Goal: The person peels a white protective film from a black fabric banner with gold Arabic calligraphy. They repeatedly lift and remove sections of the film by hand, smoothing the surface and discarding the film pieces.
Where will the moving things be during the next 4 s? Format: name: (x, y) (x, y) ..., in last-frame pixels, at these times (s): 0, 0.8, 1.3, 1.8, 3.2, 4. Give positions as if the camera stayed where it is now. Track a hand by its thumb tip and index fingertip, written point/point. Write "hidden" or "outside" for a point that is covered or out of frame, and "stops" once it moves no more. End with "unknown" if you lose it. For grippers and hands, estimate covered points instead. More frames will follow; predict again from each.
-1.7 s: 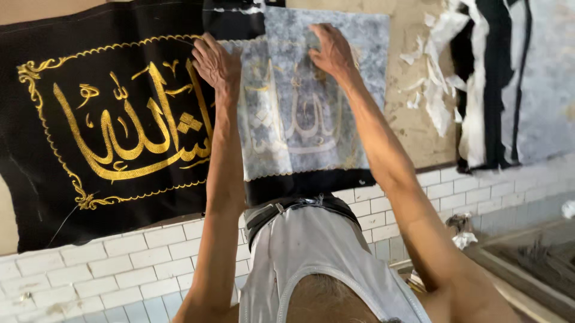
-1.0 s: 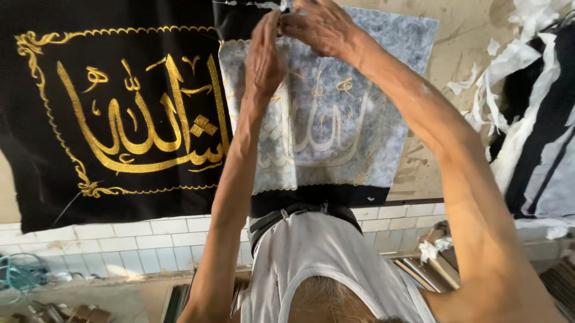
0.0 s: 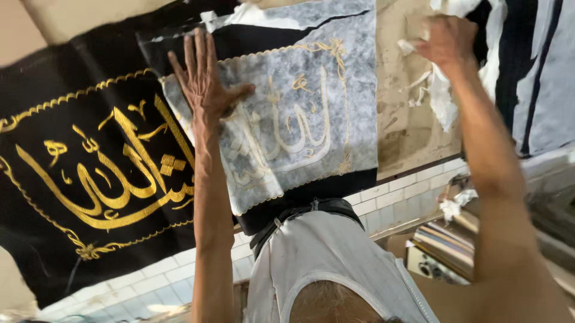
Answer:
wide white film piece: (346, 31) (359, 41) (390, 103) (401, 124) stops
torn white film piece: hidden hidden hidden (362, 150) (352, 164) (381, 210)
left hand: (256, 93)/(206, 37) (312, 95)/(286, 50) (309, 89)/(280, 39) (329, 106)/(334, 46) unknown
right hand: (421, 43)/(425, 31) (294, 52)/(306, 50) (401, 88)/(408, 94) (341, 72)/(352, 56) (347, 149)/(359, 133) (381, 219)/(383, 214)

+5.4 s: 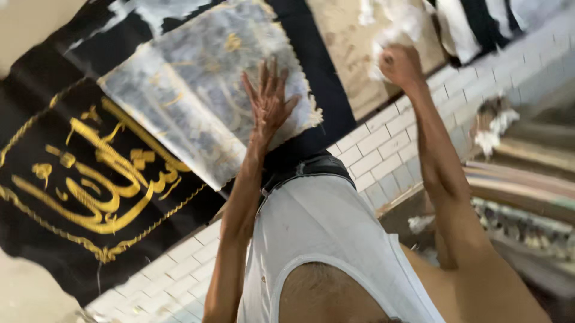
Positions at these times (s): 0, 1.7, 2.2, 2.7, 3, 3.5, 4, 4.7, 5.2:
long white film strip: (166, 9) (150, 3) outside outside hidden hidden hidden hidden hidden
thin white film strip: hidden hidden hidden outside outside (153, 5) outside outside outside
left hand: (297, 97)/(281, 67) (200, 35)/(155, 15) (200, 37)/(154, 16) (197, 34)/(159, 15) (171, 36)/(143, 27) (157, 21)/(131, 10) (150, 22)/(141, 19) (167, 27)/(143, 10) (157, 26)/(149, 21)
right hand: (380, 62)/(389, 67) outside outside outside (526, 25)/(523, 24) outside (153, 7)/(149, 7) outside outside

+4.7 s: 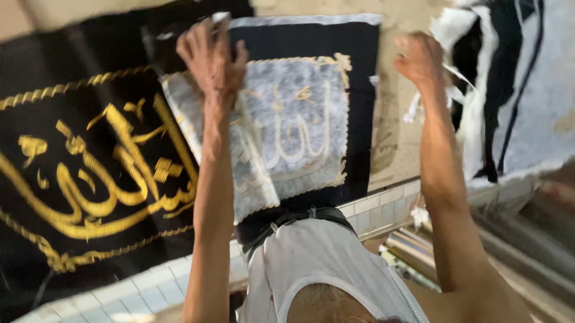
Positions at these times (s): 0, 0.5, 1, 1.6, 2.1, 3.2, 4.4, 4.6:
thin white film strip: (296, 20) (296, 20) (301, 20) (420, 80) hidden hidden hidden hidden
short white film strip: (358, 18) (358, 18) (358, 18) (358, 18) (338, 19) (354, 21) (367, 25) (414, 41)
left hand: (236, 43)/(224, 19) (228, 38)/(225, 31) (236, 42)/(229, 23) (227, 44)/(223, 26) (306, 43)/(306, 19) (315, 40)/(319, 21) stops
right hand: (398, 56)/(397, 42) (340, 33)/(340, 12) (249, 29)/(246, 27) (448, 86)/(449, 87) (347, 41)/(343, 26) (388, 37)/(394, 35) (377, 35)/(380, 40) (424, 63)/(427, 65)

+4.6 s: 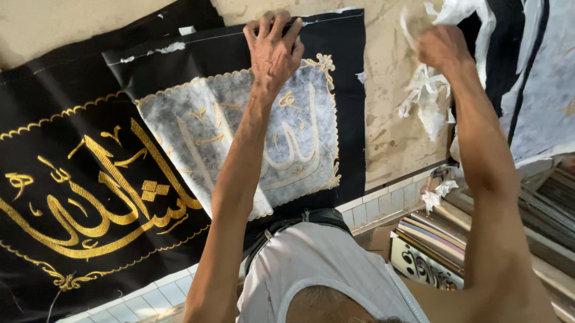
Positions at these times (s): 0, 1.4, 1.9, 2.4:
black banner with gold calligraphy and white backing: (247, 139) (242, 135) (172, 162) (101, 190)
short white film strip: (407, 27) (385, 156) stops
left hand: (298, 38)/(299, 20) (309, 122)/(300, 115) unknown
right hand: (421, 48)/(425, 49) (315, 164)/(318, 157) (338, 156)/(341, 150) (332, 136)/(344, 126)

